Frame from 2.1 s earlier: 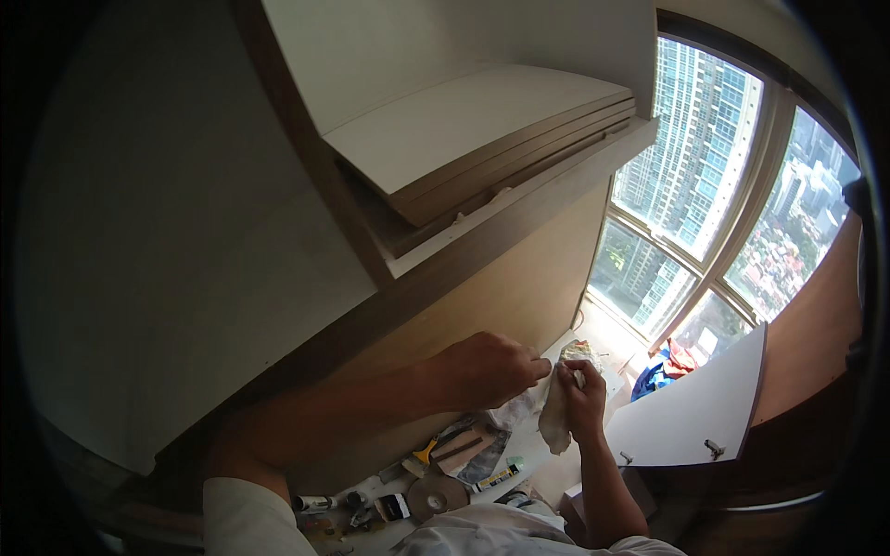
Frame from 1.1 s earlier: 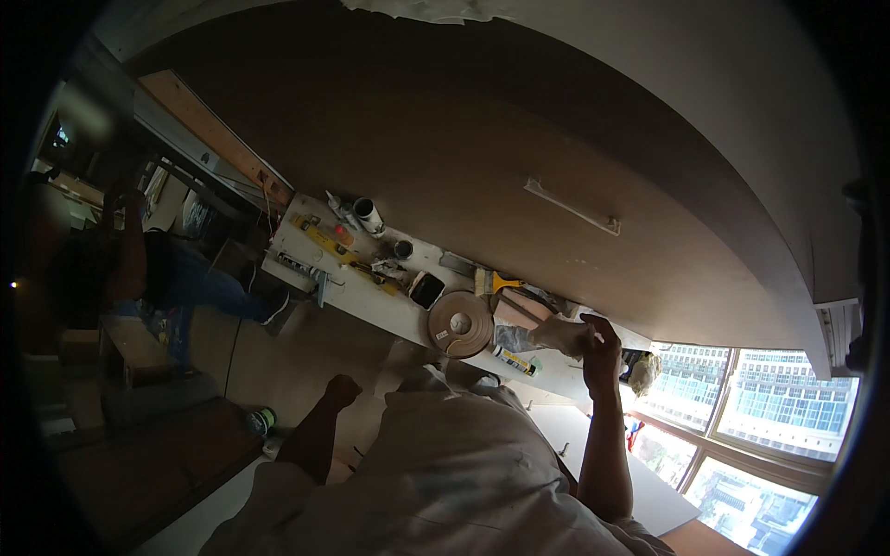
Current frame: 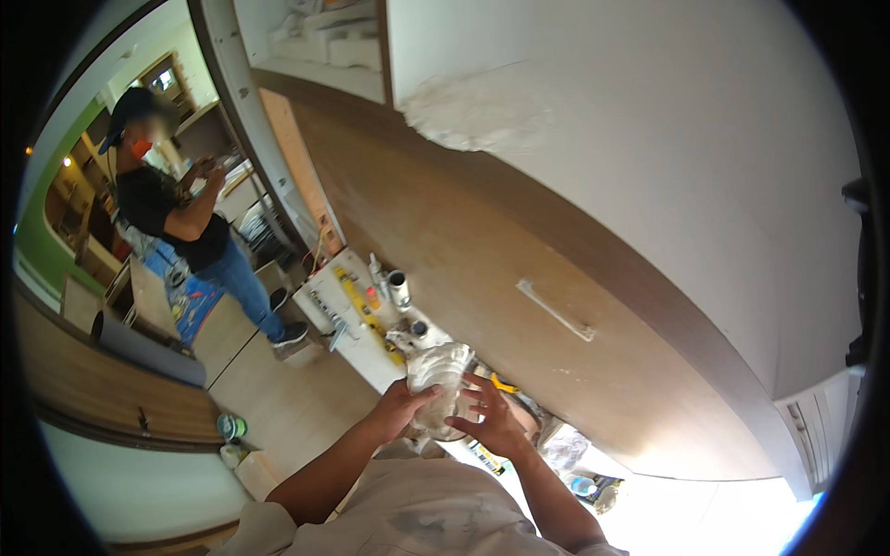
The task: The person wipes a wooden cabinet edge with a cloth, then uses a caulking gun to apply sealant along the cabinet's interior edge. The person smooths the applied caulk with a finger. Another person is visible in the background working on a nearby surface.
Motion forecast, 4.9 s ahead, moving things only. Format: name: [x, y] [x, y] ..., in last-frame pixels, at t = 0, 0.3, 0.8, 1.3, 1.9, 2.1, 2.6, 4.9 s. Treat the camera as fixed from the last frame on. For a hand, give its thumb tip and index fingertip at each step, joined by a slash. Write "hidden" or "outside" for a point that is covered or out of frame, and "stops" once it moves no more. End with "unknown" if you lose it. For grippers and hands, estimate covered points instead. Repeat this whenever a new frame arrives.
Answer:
stained white rag: [437, 382] [462, 382] [374, 355] [338, 362] [350, 348] [374, 349] [419, 359] [426, 368]
caulking gun with sealant tube: [328, 313] [328, 313] [328, 313] [328, 313] [328, 313] [328, 313] [328, 313] [301, 388]
left hand: [440, 391]/[444, 381] [458, 400]/[461, 370] [396, 370]/[395, 356] [357, 362]/[353, 358] [362, 366]/[363, 367] [370, 367]/[374, 369] [418, 372]/[422, 372] [323, 416]/[313, 416]
right hand: [446, 422]/[468, 378] [458, 424]/[475, 366] [632, 349]/[591, 315] [443, 152]/[476, 70] [491, 161]/[509, 98] [540, 159]/[560, 108] [564, 177]/[590, 142] [539, 138]/[548, 129]

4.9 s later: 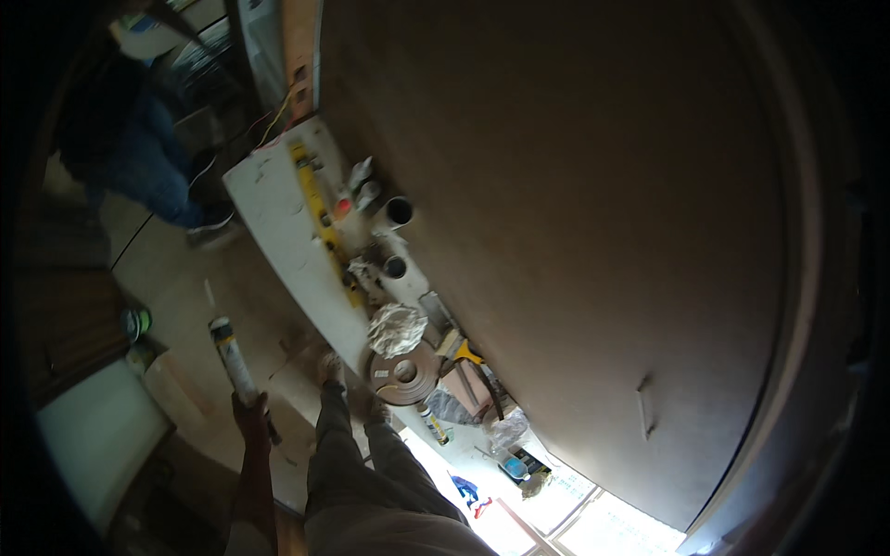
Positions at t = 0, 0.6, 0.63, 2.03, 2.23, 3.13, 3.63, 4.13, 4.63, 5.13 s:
left hand: [264, 394]/[247, 387] outside/[328, 533] outside unknown
right hand: [809, 349]/[810, 325] [834, 352]/[836, 345] [838, 351]/[839, 346] outside outside outside [574, 551]/[552, 546] unknown

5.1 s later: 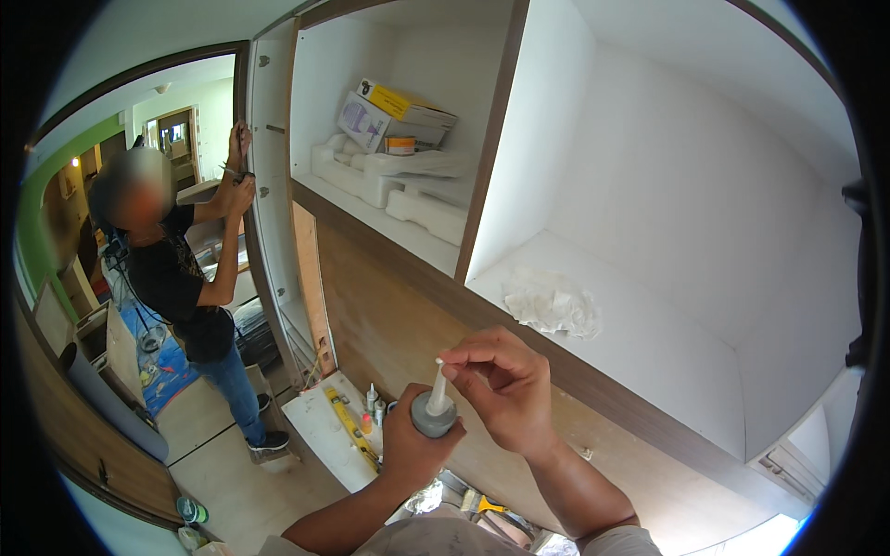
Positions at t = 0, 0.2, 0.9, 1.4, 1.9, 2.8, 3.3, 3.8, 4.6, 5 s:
left hand: [463, 423]/[438, 401] [450, 425]/[428, 406] [319, 541]/[311, 528] outside outside outside outside outside outside [312, 549]/[304, 547]
right hand: [448, 375]/[447, 351] [499, 344]/[491, 317] [563, 239]/[555, 234] [558, 235]/[549, 233] [555, 234]/[548, 232] [557, 240]/[546, 237] [558, 235]/[551, 233] [554, 237]/[547, 234] [565, 264]/[551, 266] [570, 327]/[575, 324]

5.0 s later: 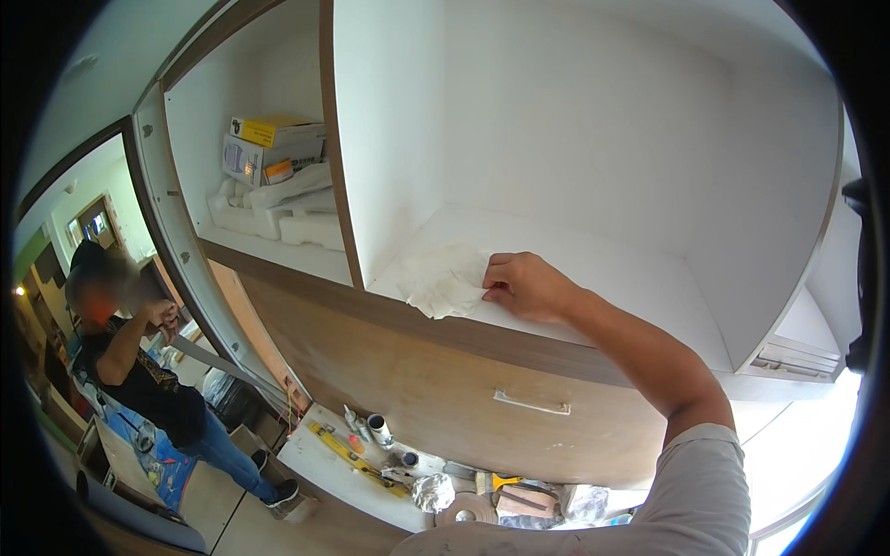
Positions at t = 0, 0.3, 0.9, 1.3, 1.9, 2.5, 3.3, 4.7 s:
caulking gun with sealant tube: hidden hidden hidden hidden [327, 505] [463, 452] [470, 469] [451, 444]
crumpled white cloth: [446, 279] [453, 280] [449, 288] [485, 295] [495, 288] stops
left hand: outside outside outside outside [291, 517]/[256, 482] [302, 415]/[340, 378] [457, 463]/[400, 424] [450, 424]/[397, 402]
right hand: [488, 295]/[493, 291] [502, 301]/[510, 294] [487, 295]/[476, 279] [518, 288]/[500, 266] [479, 483]/[466, 481] [525, 528]/[496, 525] [535, 502]/[532, 523] [504, 480]/[493, 499]

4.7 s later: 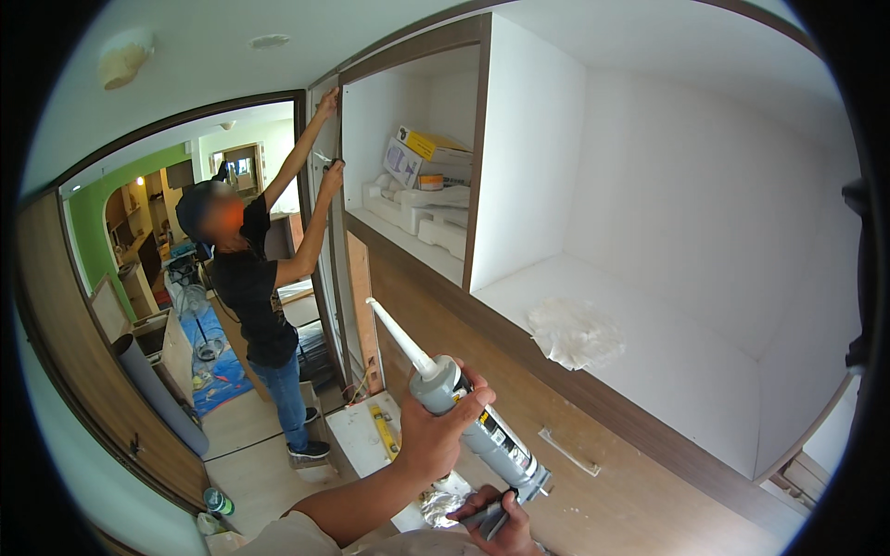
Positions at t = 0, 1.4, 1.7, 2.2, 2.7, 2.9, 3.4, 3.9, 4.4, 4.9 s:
caulking gun with sealant tube: [480, 430] [402, 395] [365, 433] hidden hidden hidden hidden hidden hidden hidden
left hand: [485, 397]/[456, 364] [425, 401]/[410, 380] [379, 444]/[366, 425] [318, 551]/[311, 541] [320, 549]/[314, 546] [321, 549]/[314, 548] outside/[306, 554] [317, 549]/[309, 546] outside/[305, 549] outside/[295, 555]
right hand: [506, 493]/[487, 506] [448, 334]/[441, 314] [568, 261]/[560, 258] [581, 263]/[571, 263] [580, 262]/[570, 262] [580, 263]/[570, 262] [578, 266]/[567, 262] [568, 272]/[557, 268] [584, 265]/[576, 258] [581, 262]/[573, 260]

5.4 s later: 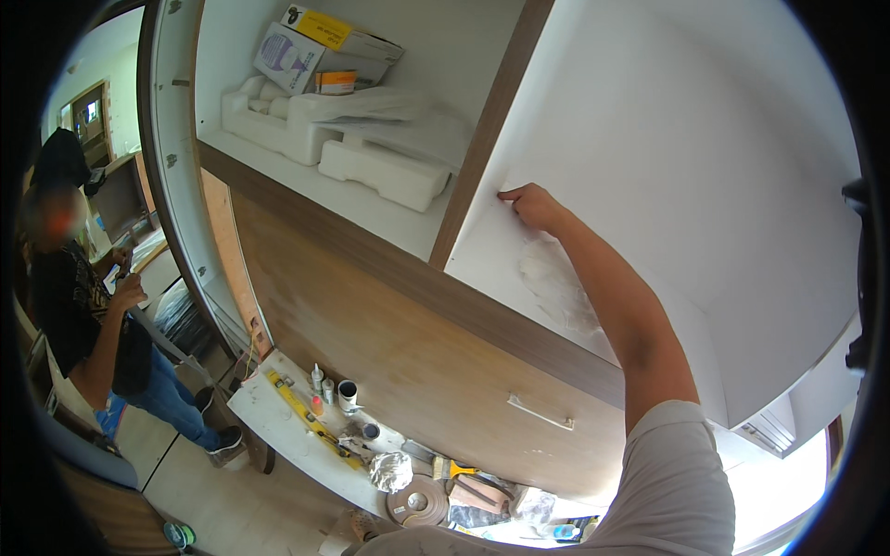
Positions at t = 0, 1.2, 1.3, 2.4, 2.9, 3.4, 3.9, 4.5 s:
caulking gun with sealant tube: hidden [282, 508] [285, 513] outside [569, 500] [535, 495] [510, 496] [466, 495]
left hand: outside [299, 515]/[280, 502] [304, 512]/[279, 499] outside/[718, 535] [618, 527]/[583, 470] [559, 505]/[527, 467] [536, 515]/[498, 475] [506, 477]/[469, 458]
right hand: [520, 208]/[498, 198] [634, 344]/[650, 347] [623, 370]/[640, 370] [605, 529]/[580, 543] [603, 537]/[576, 548] [564, 536]/[545, 548] [551, 534]/[532, 548] [540, 477]/[535, 480]

